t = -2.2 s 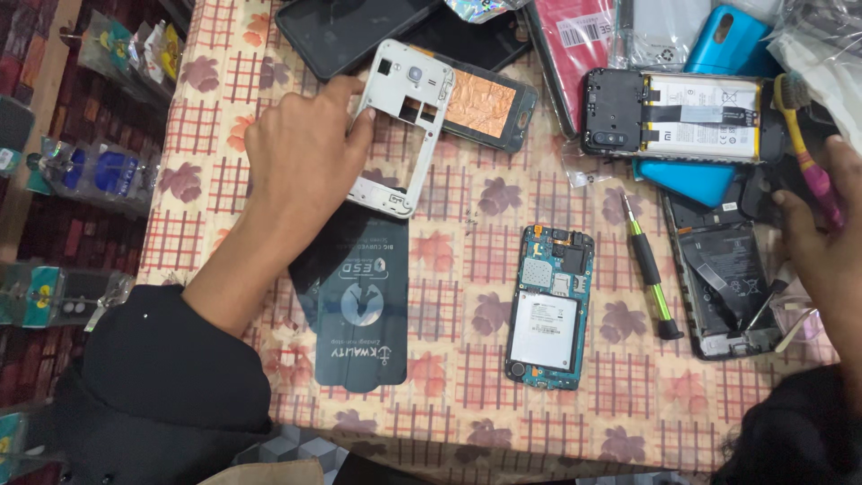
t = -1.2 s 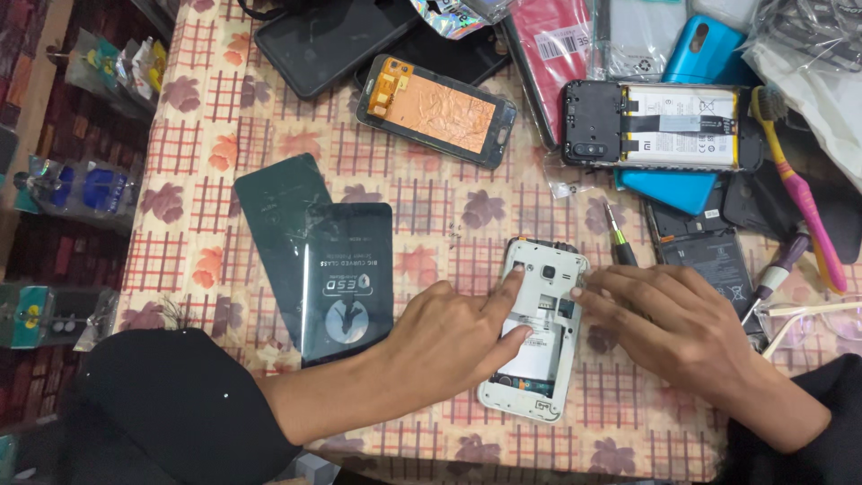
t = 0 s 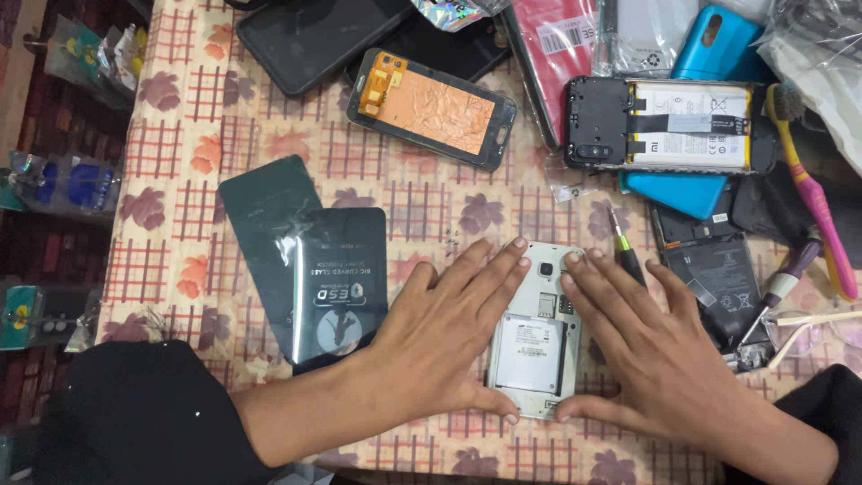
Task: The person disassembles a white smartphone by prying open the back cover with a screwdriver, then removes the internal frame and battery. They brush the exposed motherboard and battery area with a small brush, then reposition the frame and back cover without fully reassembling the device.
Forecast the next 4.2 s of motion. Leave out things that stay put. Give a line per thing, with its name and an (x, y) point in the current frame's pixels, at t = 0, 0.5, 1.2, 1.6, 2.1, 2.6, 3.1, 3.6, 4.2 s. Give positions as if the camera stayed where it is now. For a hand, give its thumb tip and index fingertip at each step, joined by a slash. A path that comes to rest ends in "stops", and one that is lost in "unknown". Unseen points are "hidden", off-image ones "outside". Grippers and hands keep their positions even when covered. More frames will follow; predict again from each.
white plastic phone frame: (536, 330) (540, 339) (539, 354) (539, 353) (537, 363) (537, 361) (537, 375) (508, 437) (511, 441)
left hand: (505, 422)/(513, 263) (521, 382)/(519, 249) (519, 350)/(525, 248) (524, 353)/(521, 256) (515, 353)/(523, 269) (519, 362)/(526, 262) (526, 369)/(544, 306) (519, 410)/(482, 353) (509, 461)/(514, 353)
right hand: (554, 415)/(573, 276) (552, 379)/(576, 255) (557, 348)/(575, 254) (554, 349)/(578, 250) (543, 355)/(578, 265) (546, 357)/(556, 255) (573, 343)/(574, 259) (607, 316)/(573, 279) (618, 333)/(573, 277)

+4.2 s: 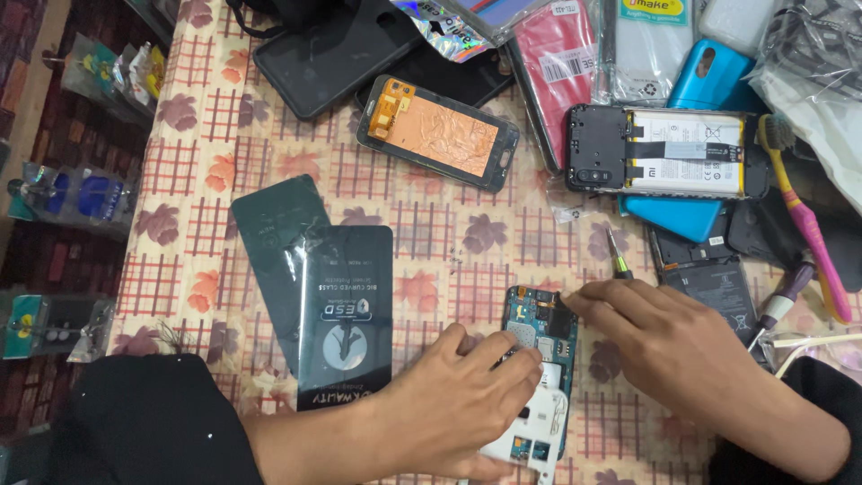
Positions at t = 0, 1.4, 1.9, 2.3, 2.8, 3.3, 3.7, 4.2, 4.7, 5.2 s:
white plastic phone frame: (515, 455) (539, 376) (545, 392) (552, 419) (550, 391) (564, 391) (560, 359) (591, 310) (580, 300) (624, 255)
phone chassis with blue motherboard: (537, 368) (537, 368) (544, 393) (551, 419) (546, 394) (559, 395) (557, 364) (585, 318) (577, 309) (618, 262)
left hand: (512, 475)/(517, 368) (539, 381)/(546, 284) (542, 329)/(525, 267) (534, 363)/(507, 271) (517, 368)/(517, 270) (551, 394)/(544, 369) (536, 353)/(523, 349) (557, 420)/(543, 367) (541, 390)/(531, 366) (445, 210)/(435, 174)
right hand: (617, 349)/(573, 294) (551, 471)/(546, 429) (560, 478)/(556, 443) outside/(559, 450) (598, 411)/(655, 357) (598, 365)/(596, 326) (583, 372)/(559, 330) (593, 362)/(584, 351) (587, 361)/(578, 336) (614, 327)/(604, 286)

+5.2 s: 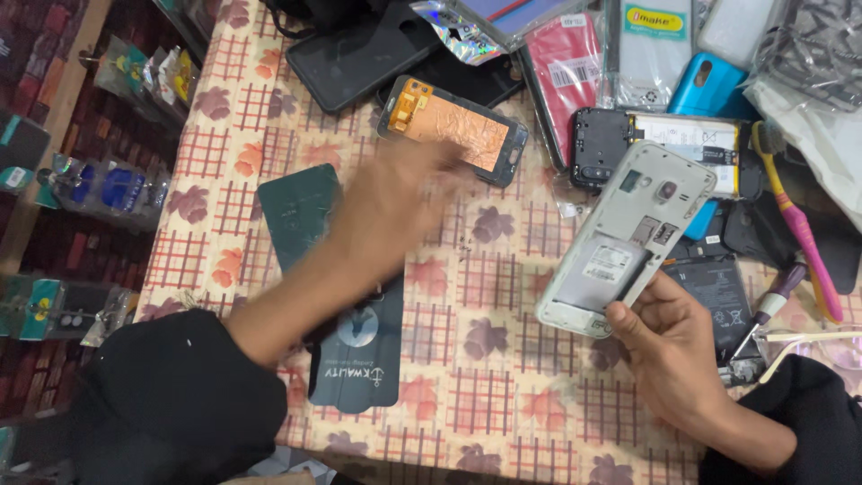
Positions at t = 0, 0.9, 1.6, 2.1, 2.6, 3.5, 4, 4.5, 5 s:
white plastic phone frame: (625, 242) (588, 262) (556, 281) (553, 280) (545, 276) (547, 299) (529, 311) (532, 298) (523, 305)
phone chassis with blue motherboard: (620, 251) (586, 269) (556, 288) (553, 285) (546, 283) (545, 306) (528, 316) (532, 305) (522, 311)
phone display with copper foil back: (454, 131) (523, 256) (538, 292) (541, 294) (539, 286) (535, 302) hidden hidden hidden
left hand: (466, 185)/(459, 153) (490, 225)/(487, 195) (492, 253)/(526, 203) (497, 243)/(515, 196) (499, 252)/(512, 215) (503, 263)/(518, 221) (497, 266)/(503, 251) (495, 261)/(502, 250) (490, 259)/(500, 237)
right hand: (615, 307)/(606, 272) (605, 311)/(622, 260) (592, 319)/(601, 265) (589, 322)/(604, 267) (575, 338)/(597, 270) (543, 384)/(583, 322) (538, 402)/(556, 341) (558, 370)/(590, 287) (545, 406)/(579, 287)

